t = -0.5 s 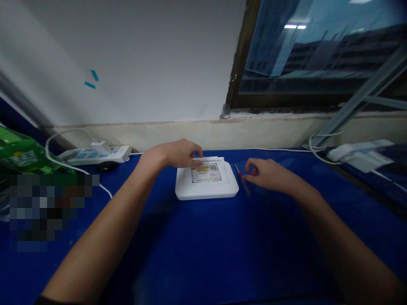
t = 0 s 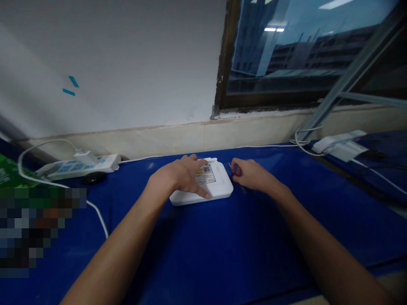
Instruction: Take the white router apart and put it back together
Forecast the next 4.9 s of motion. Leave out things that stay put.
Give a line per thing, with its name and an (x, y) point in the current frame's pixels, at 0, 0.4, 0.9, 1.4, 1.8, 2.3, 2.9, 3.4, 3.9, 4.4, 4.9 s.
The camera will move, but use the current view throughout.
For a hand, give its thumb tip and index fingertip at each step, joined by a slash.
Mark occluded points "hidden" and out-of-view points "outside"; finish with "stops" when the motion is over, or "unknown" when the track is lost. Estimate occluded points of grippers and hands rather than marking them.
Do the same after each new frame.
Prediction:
white router: (203, 181) (204, 181) (234, 170) (218, 167) (217, 183) (217, 183) (206, 189) (190, 165) (215, 182) stops
small blue and red screwdriver: (235, 169) (238, 172) (258, 167) (259, 160) (251, 159) (250, 161) (249, 159) stops
left hand: (210, 197)/(209, 164) (222, 204)/(222, 164) (253, 186)/(251, 144) (204, 185)/(210, 138) (190, 207)/(210, 161) (212, 204)/(216, 166) (202, 210)/(216, 166) (189, 183)/(196, 141) (219, 204)/(222, 161) (199, 165)/(199, 166) (203, 168)/(207, 163)
right hand: (237, 177)/(233, 172) (239, 177)/(240, 172) (253, 169)/(253, 169) (258, 163)/(255, 162) (250, 163)/(248, 162) (249, 162)/(246, 163) (249, 161)/(246, 162) (248, 160)/(246, 161) stops

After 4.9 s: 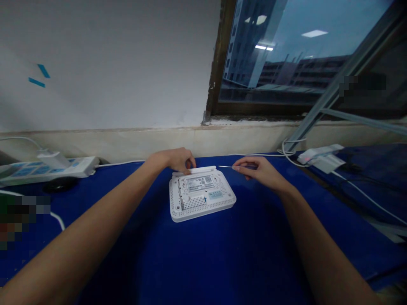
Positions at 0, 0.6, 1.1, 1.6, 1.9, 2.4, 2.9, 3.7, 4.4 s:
small blue and red screwdriver: (235, 167) (236, 165) (237, 165) (236, 166) (230, 168) (201, 185) (189, 199) (182, 203) (183, 204)
left hand: (190, 177)/(195, 171) (199, 177)/(206, 177) (206, 169)/(202, 178) (203, 170)/(199, 176) (192, 175)/(194, 172) (187, 181)/(186, 179) (181, 183)/(182, 174) unknown
right hand: (234, 169)/(233, 169) (235, 168)/(234, 168) (236, 167)/(234, 168) (234, 168)/(233, 168) (228, 171)/(226, 170) (204, 189)/(201, 190) (194, 199)/(191, 207) (164, 206)/(159, 192) (168, 205)/(165, 195)

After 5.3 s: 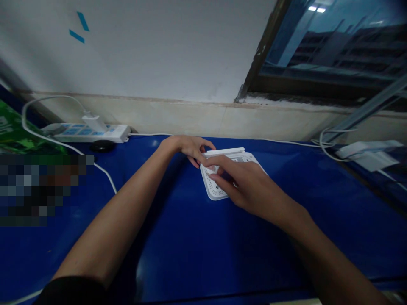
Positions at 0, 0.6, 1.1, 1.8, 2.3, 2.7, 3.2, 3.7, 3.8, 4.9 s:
left hand: (205, 170)/(217, 155) (211, 170)/(218, 156) (209, 170)/(217, 155) (207, 170)/(218, 155) (206, 169)/(217, 155) (208, 170)/(219, 157) (207, 170)/(219, 157) (207, 170)/(219, 156) (209, 170)/(219, 156) (227, 175)/(239, 171)
right hand: (214, 178)/(203, 165) (215, 173)/(216, 163) (218, 181)/(212, 168) (217, 178)/(204, 162) (219, 182)/(199, 164) (214, 175)/(201, 158) (211, 175)/(205, 151) (219, 180)/(207, 174) (220, 178)/(209, 169) (233, 185)/(233, 158)

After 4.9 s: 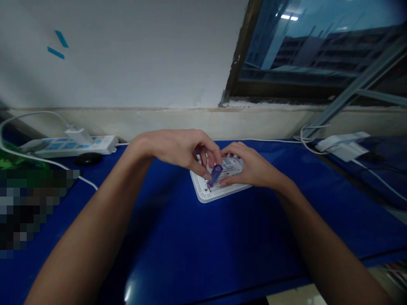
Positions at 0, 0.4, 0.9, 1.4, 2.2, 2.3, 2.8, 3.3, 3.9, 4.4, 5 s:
small blue and red screwdriver: (214, 176) (213, 174) (205, 169) (203, 167) (203, 167) (203, 166) (204, 166) (202, 173) stops
left hand: (210, 179)/(222, 173) (215, 178)/(222, 175) (207, 172)/(212, 171) (210, 171)/(197, 166) (204, 168)/(206, 167) (208, 168)/(204, 167) (197, 161)/(212, 164) (210, 163)/(201, 163) (206, 166)/(204, 164) (213, 165)/(216, 160) (215, 165)/(197, 167)
right hand: (220, 187)/(219, 161) (233, 191)/(219, 154) (230, 190)/(218, 156) stops

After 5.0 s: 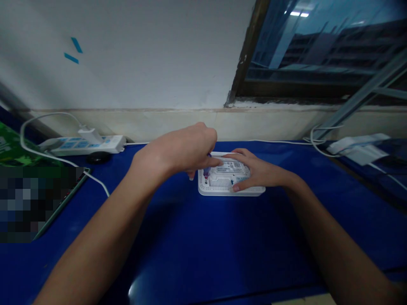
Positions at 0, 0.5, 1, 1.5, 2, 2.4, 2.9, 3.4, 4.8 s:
small blue and red screwdriver: (207, 171) (207, 169) (206, 166) (208, 164) (209, 168) (212, 165) (214, 168) (208, 165) (207, 164)
left hand: (220, 165)/(202, 167) (206, 164)/(215, 168) (213, 168)/(219, 159) (209, 168)/(214, 158) (210, 169)/(222, 161) (218, 175)/(229, 158) (213, 168)/(222, 159) (207, 165)/(224, 163) (212, 175)/(229, 155)

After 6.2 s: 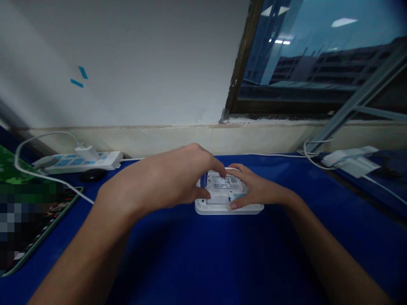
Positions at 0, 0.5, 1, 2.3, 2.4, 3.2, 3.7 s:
left hand: (207, 194)/(223, 175) (200, 186)/(212, 183) (197, 185)/(209, 185) (200, 190)/(209, 195) (200, 189)/(210, 195) (201, 186)/(208, 192) (208, 187)/(218, 181)

